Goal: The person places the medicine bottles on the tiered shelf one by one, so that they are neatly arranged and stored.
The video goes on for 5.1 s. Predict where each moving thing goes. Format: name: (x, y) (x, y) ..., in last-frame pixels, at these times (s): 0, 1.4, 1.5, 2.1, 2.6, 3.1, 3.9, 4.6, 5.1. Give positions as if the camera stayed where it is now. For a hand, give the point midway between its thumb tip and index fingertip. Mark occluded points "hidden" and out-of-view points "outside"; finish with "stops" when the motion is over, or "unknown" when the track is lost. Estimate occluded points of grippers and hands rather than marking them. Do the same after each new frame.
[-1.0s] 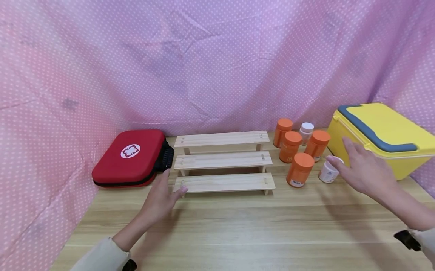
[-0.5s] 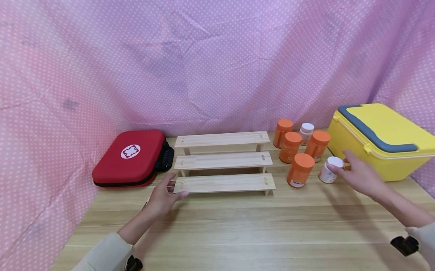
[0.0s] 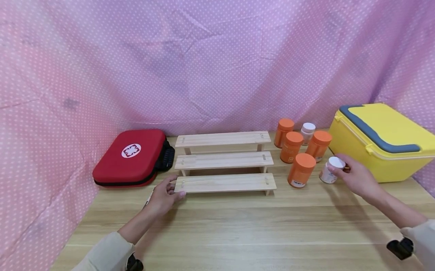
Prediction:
white medicine bottle: (332, 170) (310, 113) (294, 111) (216, 121) (211, 129) stops
right hand: (331, 163) (313, 106) (295, 102) (210, 113) (203, 120) (221, 113) (313, 150) (302, 160) (302, 162)

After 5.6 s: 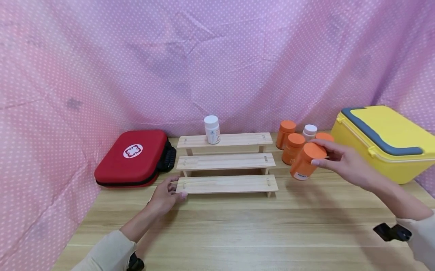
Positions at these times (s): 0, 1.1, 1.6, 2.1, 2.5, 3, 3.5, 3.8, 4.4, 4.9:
orange medicine bottle: (308, 161) (246, 120) (242, 124) stops
orange medicine bottle: (325, 137) (325, 137) (325, 137) (325, 137) (325, 137) (325, 137) (325, 137) (325, 137) (323, 149) (322, 149)
right hand: (311, 153) (242, 112) (236, 114) (245, 110) (282, 122) (318, 132) (322, 130) (322, 132) (320, 140) (321, 140)

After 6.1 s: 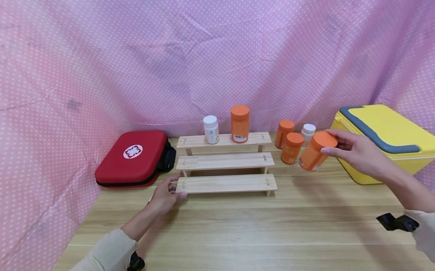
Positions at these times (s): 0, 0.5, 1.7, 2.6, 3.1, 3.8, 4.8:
orange medicine bottle: (317, 151) (289, 147) (213, 151) stops
right hand: (323, 143) (293, 137) (208, 142) (204, 143) (219, 145) (290, 156) (297, 137)

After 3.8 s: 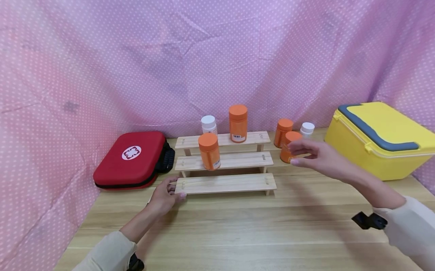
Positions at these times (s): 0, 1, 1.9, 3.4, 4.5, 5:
orange medicine bottle: (289, 148) (289, 148) (291, 147) (309, 150) (264, 139) (245, 144)
right hand: (289, 155) (296, 136) (291, 139) (315, 139) (265, 128) (244, 134)

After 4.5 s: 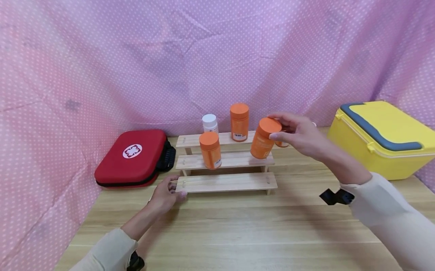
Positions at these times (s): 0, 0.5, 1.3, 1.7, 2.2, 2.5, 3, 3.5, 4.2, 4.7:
orange medicine bottle: (265, 139) (246, 143) (244, 147) stops
small white bottle with orange label: (314, 124) (314, 124) (314, 124) (314, 124) (314, 124) (314, 124) (314, 124) (314, 124) (306, 132) (305, 132)
right hand: (267, 127) (245, 133) (241, 135) (244, 134) (276, 140) (295, 143) (317, 129) (315, 115) (309, 125) (308, 127)

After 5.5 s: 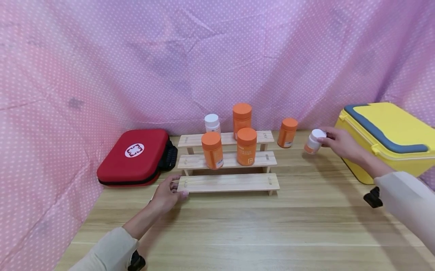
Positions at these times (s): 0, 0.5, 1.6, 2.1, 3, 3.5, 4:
small white bottle with orange label: (315, 142) (315, 156) (258, 169) (220, 179) (216, 180) stops
right hand: (319, 136) (319, 151) (259, 164) (215, 175) (209, 178) stops

